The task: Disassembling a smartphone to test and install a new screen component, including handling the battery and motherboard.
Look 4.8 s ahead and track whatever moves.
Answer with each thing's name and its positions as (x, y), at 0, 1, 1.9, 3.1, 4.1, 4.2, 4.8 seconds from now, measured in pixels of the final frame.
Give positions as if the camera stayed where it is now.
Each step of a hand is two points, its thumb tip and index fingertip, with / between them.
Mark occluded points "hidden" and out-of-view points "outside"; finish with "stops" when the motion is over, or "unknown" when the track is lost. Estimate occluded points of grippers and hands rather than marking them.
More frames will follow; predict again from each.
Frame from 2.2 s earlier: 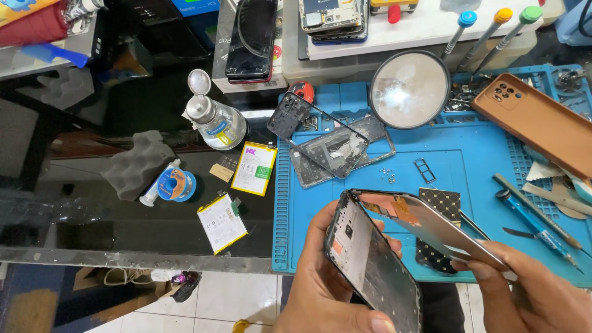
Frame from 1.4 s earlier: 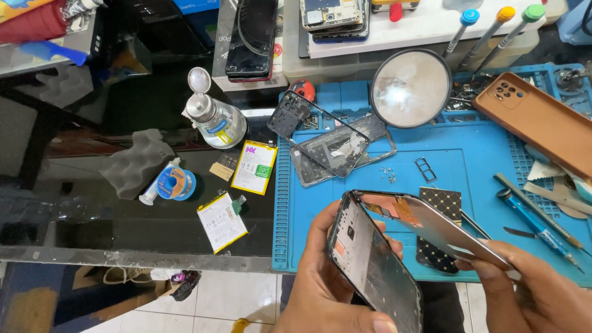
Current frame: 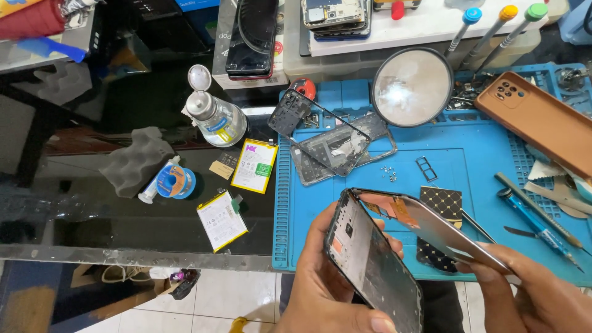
black and silver phone chassis: (374, 265) (367, 267) (357, 268) (349, 271) (347, 270) (345, 270) (341, 268)
copper-backed phone screen with flex cable: (437, 231) (432, 242) (435, 242) (444, 237) (444, 233) (444, 233) (440, 234)
left hand: (384, 312)/(353, 200) (380, 313)/(343, 197) (380, 319)/(345, 196) (373, 321)/(357, 208) (375, 315)/(349, 200) (371, 312)/(347, 200) (371, 319)/(342, 204)
right hand: (474, 259)/(478, 233) (488, 263)/(482, 239) (496, 257)/(479, 242) (507, 275)/(486, 243) (500, 249)/(490, 240) (500, 246)/(486, 242) (494, 245)/(484, 237)

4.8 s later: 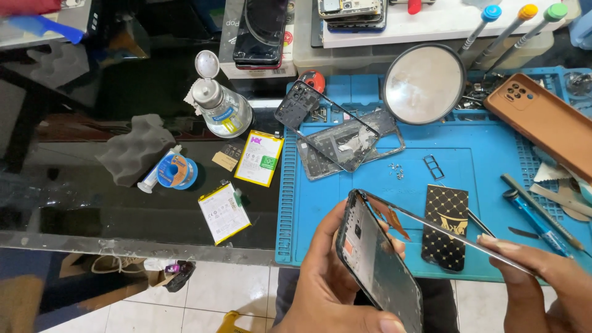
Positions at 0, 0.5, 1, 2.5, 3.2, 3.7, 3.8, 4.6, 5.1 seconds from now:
black and silver phone chassis: (378, 265) (376, 264) (375, 265) (313, 226) (333, 223) (328, 230) stops
copper-backed phone screen with flex cable: (448, 233) (447, 233) (449, 232) (464, 212) (460, 218) (423, 230) (419, 236) (424, 257) (422, 260)
left hand: (393, 318)/(355, 200) (388, 315)/(353, 200) (386, 311)/(350, 201) (315, 226)/(314, 194) (337, 226)/(338, 185) (342, 216)/(336, 185) (378, 230)/(356, 182) (358, 190)/(364, 192) (378, 205)/(363, 178)
right hand: (503, 245)/(493, 238) (503, 252)/(488, 236) (506, 245)/(492, 236) (497, 245)/(486, 226) (496, 253)/(488, 228) (460, 261)/(454, 239) (454, 268)/(446, 247) (460, 285)/(455, 263) (448, 293)/(446, 274)

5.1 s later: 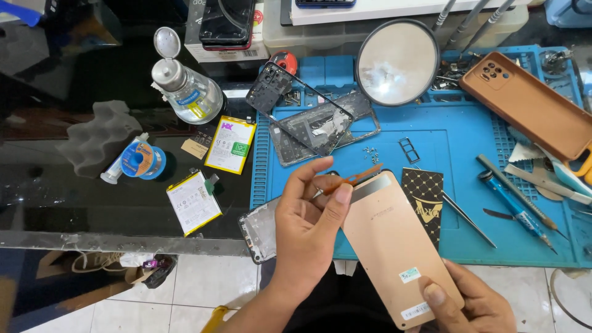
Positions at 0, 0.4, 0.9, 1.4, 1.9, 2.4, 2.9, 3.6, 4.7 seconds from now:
copper-backed phone screen with flex cable: (394, 248) (366, 257) (366, 258) (375, 276) (401, 294) stops
gray-green craft knife with brass collet: (517, 192) (517, 192) (517, 192) (529, 191) outside (546, 264) (540, 261) (539, 260) (532, 256)
left hand: (345, 191)/(332, 164) (332, 182)/(363, 179) (333, 187)/(362, 184) (349, 198)/(383, 195) (385, 224)/(424, 228) (394, 235)/(439, 246) (393, 232)/(443, 245) (391, 232)/(437, 245) (394, 236)/(435, 236)
right hand: (421, 280)/(421, 262) (393, 297)/(384, 270) (544, 227)/(551, 207) (564, 222)/(554, 193) outside (502, 252)/(522, 250) (494, 244)/(510, 247) (488, 244)/(509, 247) (482, 245)/(495, 244)

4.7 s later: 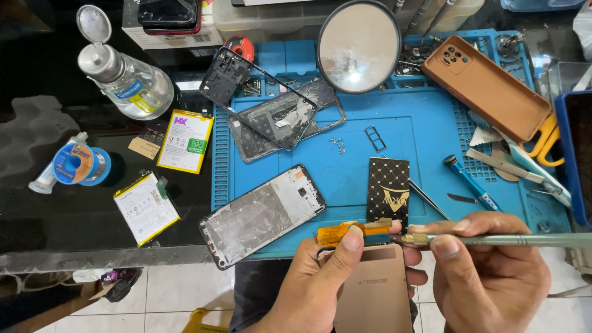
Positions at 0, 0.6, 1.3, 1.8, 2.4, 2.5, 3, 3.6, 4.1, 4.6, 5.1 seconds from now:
copper-backed phone screen with flex cable: (371, 292) (372, 291) (364, 285) (364, 285) (360, 282) (359, 282) (358, 284) (358, 290) (360, 291) (350, 289) (356, 290)
gray-green craft knife with brass collet: (492, 240) (489, 240) (553, 292) (419, 300) (409, 298) (406, 300) (400, 302) (384, 306) (377, 307) (419, 282) (540, 221)
left hand: (358, 231)/(400, 226) (358, 223)/(397, 225) (348, 218)/(386, 217) (359, 233)/(391, 220) (357, 234)/(386, 216) (355, 234)/(384, 216) (355, 235)/(382, 218) (363, 237)/(388, 267) (361, 235)/(390, 227) (340, 226)/(378, 220) (338, 220)/(382, 219)
right hand: (445, 233)/(458, 230) (436, 234)/(451, 229) (481, 235)/(475, 241) (381, 241)/(391, 234) (382, 241)/(390, 232) (382, 242)/(388, 232) (380, 239)/(388, 230) (390, 272)/(378, 226) (387, 274)/(373, 232) (422, 232)/(427, 210) (579, 191)/(524, 182)

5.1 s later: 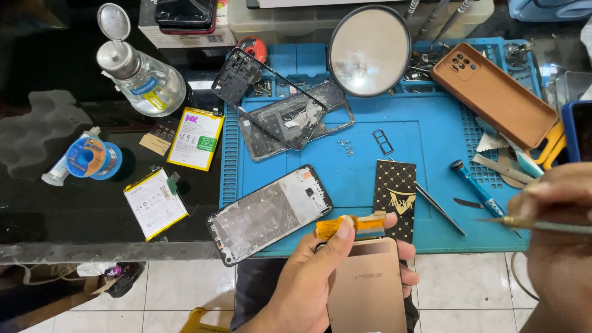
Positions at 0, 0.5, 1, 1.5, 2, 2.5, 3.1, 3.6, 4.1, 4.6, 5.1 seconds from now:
gray-green craft knife with brass collet: (550, 227) (509, 259) (503, 255) (503, 252) (504, 255) (503, 252) (502, 250) (503, 250) (504, 251) stops
left hand: (350, 220)/(392, 221) (358, 228)/(405, 240) (358, 226)/(405, 236) (360, 225)/(405, 237) (358, 225)/(404, 237) (357, 226)/(404, 236) (359, 230)/(404, 238) stops
right hand: (590, 197)/(533, 188) (461, 252)/(467, 250) (445, 248)/(458, 242) (452, 247)/(463, 241) (448, 247)/(460, 245) (445, 244)/(460, 241) (445, 248)/(460, 241) (449, 247)/(461, 240) (450, 248)/(461, 239) (446, 251)/(457, 245) (447, 250)/(459, 246)

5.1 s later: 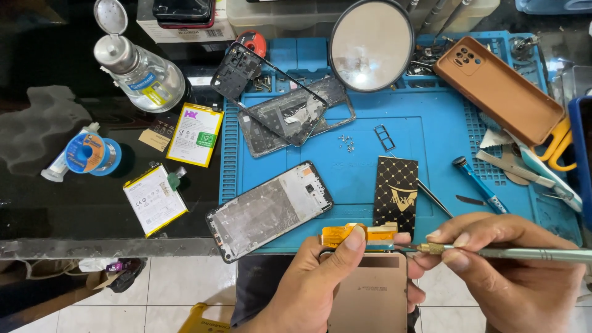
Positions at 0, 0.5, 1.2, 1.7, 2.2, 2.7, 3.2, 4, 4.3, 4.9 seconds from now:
gray-green craft knife with brass collet: (504, 253) (503, 249) (504, 252) (504, 249) (471, 290) (407, 283) (401, 280) (388, 276) (390, 273) (393, 271)
left hand: (361, 226)/(406, 240) (361, 233)/(407, 242) (362, 234)/(406, 243) (364, 235)/(408, 244) (344, 218)/(404, 224) (346, 228)/(403, 231) (343, 227)/(400, 231) (334, 222)/(397, 228) (333, 221)/(396, 228) (343, 226)/(397, 225)
right hand: (449, 249)/(460, 244) (443, 250)/(456, 244) (451, 248)/(460, 243) (446, 249)/(454, 241) (457, 295)/(465, 280) outside/(412, 303) (436, 332)/(407, 280) (402, 329)/(396, 282) (407, 332)/(399, 282) (410, 331)/(399, 287)

